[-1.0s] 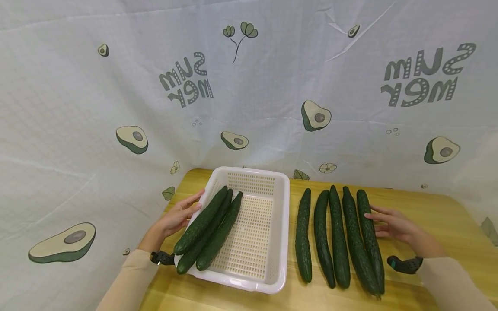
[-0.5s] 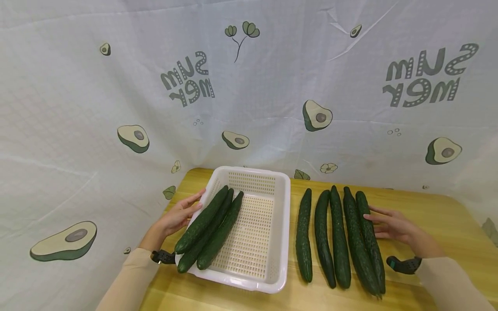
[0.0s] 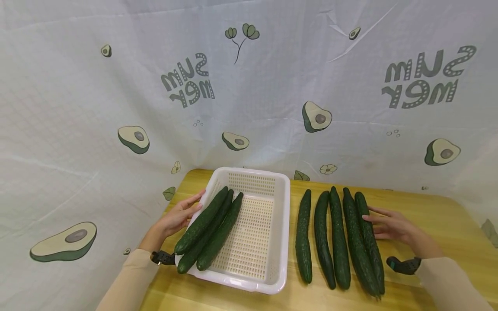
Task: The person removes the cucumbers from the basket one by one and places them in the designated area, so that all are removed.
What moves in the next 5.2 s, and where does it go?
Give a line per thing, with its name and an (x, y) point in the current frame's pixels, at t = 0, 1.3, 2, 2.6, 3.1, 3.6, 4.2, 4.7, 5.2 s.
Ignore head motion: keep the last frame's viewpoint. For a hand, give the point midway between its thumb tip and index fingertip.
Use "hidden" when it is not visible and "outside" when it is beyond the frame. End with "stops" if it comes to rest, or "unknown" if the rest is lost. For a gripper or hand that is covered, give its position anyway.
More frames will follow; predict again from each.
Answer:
right hand: (380, 214) (380, 216) (360, 190) (320, 175) (284, 176) (256, 185) (235, 195) (228, 200) (226, 201)

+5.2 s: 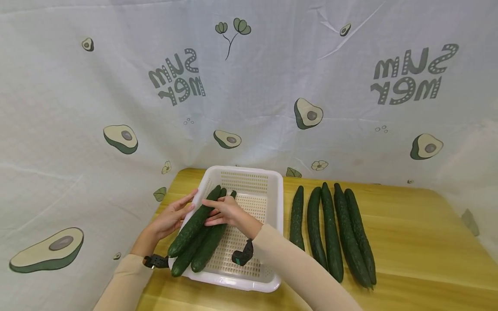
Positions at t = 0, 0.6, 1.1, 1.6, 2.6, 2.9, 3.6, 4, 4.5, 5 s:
dark green cucumber: (195, 223) (195, 222) (198, 222) (201, 217) (223, 209) (233, 209) (255, 212) (268, 218) (289, 230) (306, 235)
right hand: (219, 201) (218, 202) (220, 204) (222, 198) (241, 189) (250, 189) (273, 190) (286, 194) (305, 204) (321, 208)

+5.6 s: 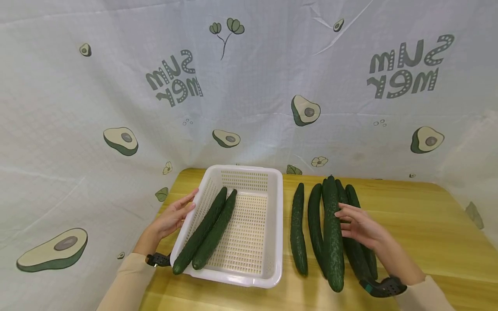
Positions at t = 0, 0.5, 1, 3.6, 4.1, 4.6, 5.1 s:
dark green cucumber: (332, 232) (348, 229) (359, 228) (376, 227) stops
right hand: (349, 209) (365, 207) (369, 205) (386, 209) (385, 213) (387, 212) (392, 210)

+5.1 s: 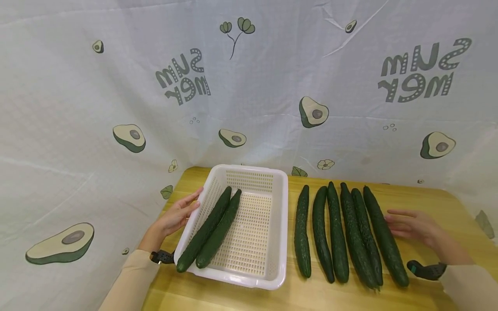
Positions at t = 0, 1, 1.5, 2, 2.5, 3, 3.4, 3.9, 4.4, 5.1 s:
right hand: (400, 216) (380, 185) (348, 172) (313, 169) (276, 176) (255, 187) (247, 195) (245, 201) (244, 206) (236, 213)

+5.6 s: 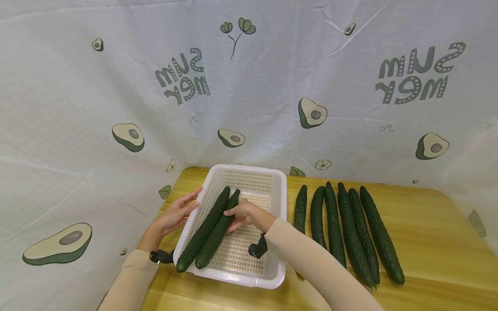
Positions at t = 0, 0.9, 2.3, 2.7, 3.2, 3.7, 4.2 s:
dark green cucumber: (219, 229) (230, 223) (274, 212) (293, 212) (315, 213) (330, 220) (343, 225)
right hand: (232, 214) (249, 197) (291, 184) (309, 183) (329, 185) (344, 192) (357, 196)

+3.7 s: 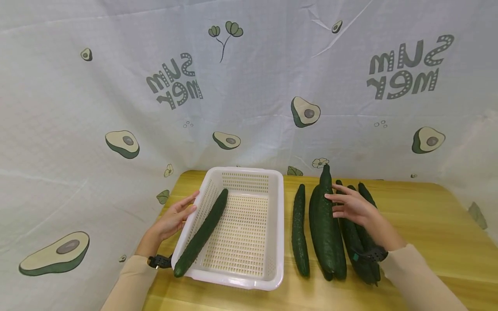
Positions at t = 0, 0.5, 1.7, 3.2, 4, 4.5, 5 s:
dark green cucumber: (326, 219) (340, 223) (379, 225) (405, 234) (403, 234) stops
right hand: (340, 190) (354, 194) (389, 196) (412, 206) (410, 209) (404, 210) (402, 212)

